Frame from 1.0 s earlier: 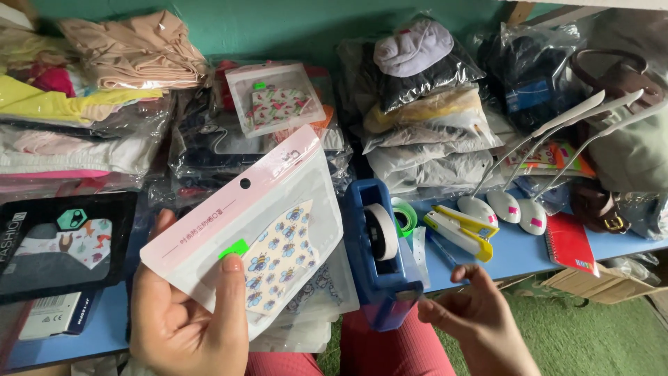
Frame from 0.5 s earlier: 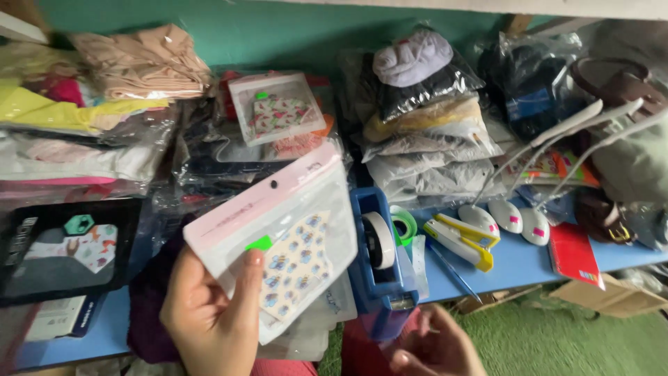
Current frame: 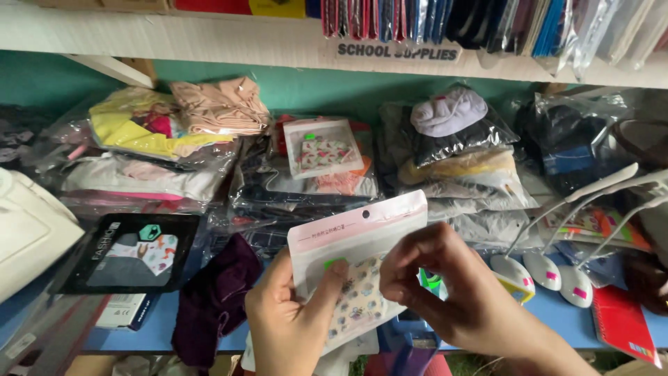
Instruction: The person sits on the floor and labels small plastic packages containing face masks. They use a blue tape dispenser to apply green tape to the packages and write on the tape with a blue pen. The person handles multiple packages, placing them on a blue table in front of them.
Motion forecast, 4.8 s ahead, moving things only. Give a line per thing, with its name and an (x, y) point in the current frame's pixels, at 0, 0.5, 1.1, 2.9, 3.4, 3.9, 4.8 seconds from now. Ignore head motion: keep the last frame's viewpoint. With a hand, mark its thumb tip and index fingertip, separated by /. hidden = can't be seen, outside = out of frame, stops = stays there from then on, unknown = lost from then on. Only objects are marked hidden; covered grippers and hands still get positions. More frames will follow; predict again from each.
pink-topped packet with blue-patterned mask: (355, 269) (360, 274) (353, 276) (319, 297) (321, 303) (287, 302) (305, 282)
stack of face mask packets: (329, 353) (329, 353) (329, 353) (329, 353) (329, 353) (306, 293) (302, 255)
left hand: (341, 270)/(330, 249) (316, 281)/(316, 229) (335, 275)/(316, 227) (293, 284)/(261, 244) (308, 290)/(265, 263) (270, 301)/(218, 243) (292, 292)/(266, 268)
right hand: (395, 288)/(398, 268) (357, 267)/(344, 244) (346, 261)/(337, 237) (486, 320)/(498, 271) unknown

